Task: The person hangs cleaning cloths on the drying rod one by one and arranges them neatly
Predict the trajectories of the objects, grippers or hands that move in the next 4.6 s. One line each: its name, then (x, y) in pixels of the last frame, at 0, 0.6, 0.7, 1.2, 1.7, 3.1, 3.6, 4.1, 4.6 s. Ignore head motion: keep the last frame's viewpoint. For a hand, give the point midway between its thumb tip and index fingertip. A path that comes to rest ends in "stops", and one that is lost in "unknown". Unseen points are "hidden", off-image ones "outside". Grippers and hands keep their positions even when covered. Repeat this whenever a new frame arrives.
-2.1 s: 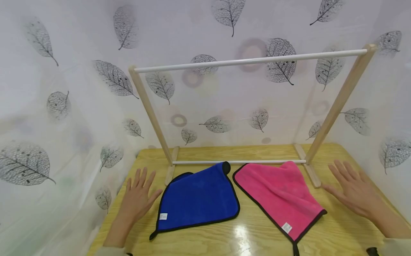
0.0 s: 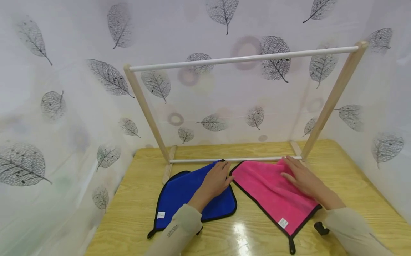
pink cleaning cloth with black trim: (277, 192) (277, 193) (276, 193) (275, 198) (274, 203) (273, 205) stops
right hand: (282, 167) (280, 172) (280, 173) (282, 182) (285, 187) (289, 181) (297, 176) (298, 181) (297, 174)

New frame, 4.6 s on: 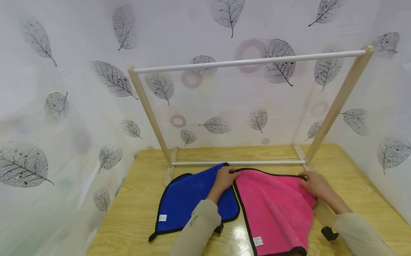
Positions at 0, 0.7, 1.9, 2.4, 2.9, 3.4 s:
pink cleaning cloth with black trim: (275, 210) (272, 200) (270, 176) (275, 159) (284, 138) (292, 127)
left hand: (240, 173) (238, 164) (238, 144) (240, 130) (243, 113) (245, 95)
right hand: (300, 178) (311, 169) (322, 150) (328, 136) (340, 120) (356, 91)

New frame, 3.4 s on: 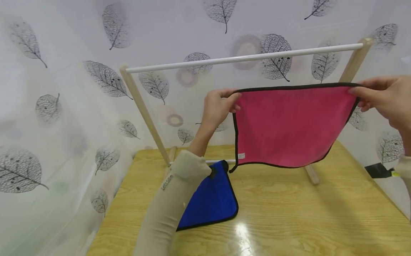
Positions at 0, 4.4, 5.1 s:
pink cleaning cloth with black trim: (289, 124) (290, 78) (290, 77)
left hand: (241, 92) (251, 51) (247, 54)
right hand: (353, 86) (347, 39) (348, 40)

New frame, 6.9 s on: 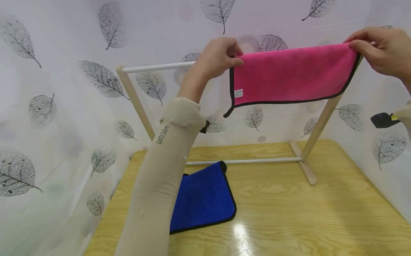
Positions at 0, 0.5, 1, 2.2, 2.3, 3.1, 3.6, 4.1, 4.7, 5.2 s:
left hand: (244, 60) (244, 59) (244, 59) (223, 61) (220, 66) (192, 113) (180, 136) (173, 156) (168, 172) (166, 178)
right hand: (352, 41) (353, 42) (356, 39) (367, 49) (365, 55) (338, 108) (317, 132) (288, 156) (255, 175) (236, 180)

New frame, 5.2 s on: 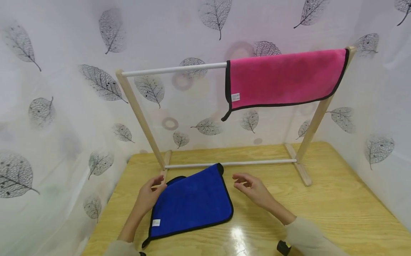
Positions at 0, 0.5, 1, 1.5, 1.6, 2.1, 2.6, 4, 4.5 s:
blue cleaning cloth with black trim: (192, 203) (191, 203) (191, 203) (202, 210) (206, 212) (211, 214) (211, 213) (219, 217) (221, 215)
left hand: (164, 180) (163, 183) (165, 188) (173, 192) (177, 194) (183, 188) (182, 186) (191, 178) (185, 172)
right hand: (233, 181) (222, 187) (220, 196) (233, 205) (237, 207) (242, 210) (242, 210) (256, 223) (260, 230)

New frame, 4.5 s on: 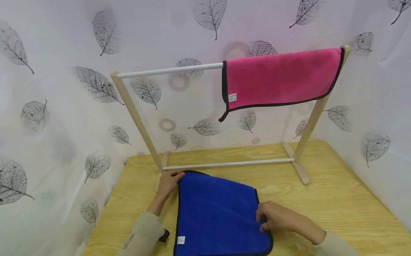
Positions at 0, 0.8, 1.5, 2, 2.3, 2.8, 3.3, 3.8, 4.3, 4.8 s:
blue cleaning cloth with black trim: (220, 216) (220, 217) (220, 215) (220, 215) (220, 214) (220, 214) (218, 210) (214, 206) (206, 200) (199, 189)
left hand: (183, 173) (185, 176) (185, 176) (185, 176) (185, 176) (183, 175) (180, 172) (172, 170) (161, 166) (152, 161)
right hand: (259, 231) (255, 195) (255, 193) (249, 182) (246, 178) (245, 177) (244, 169) (244, 167) (240, 161) (237, 157)

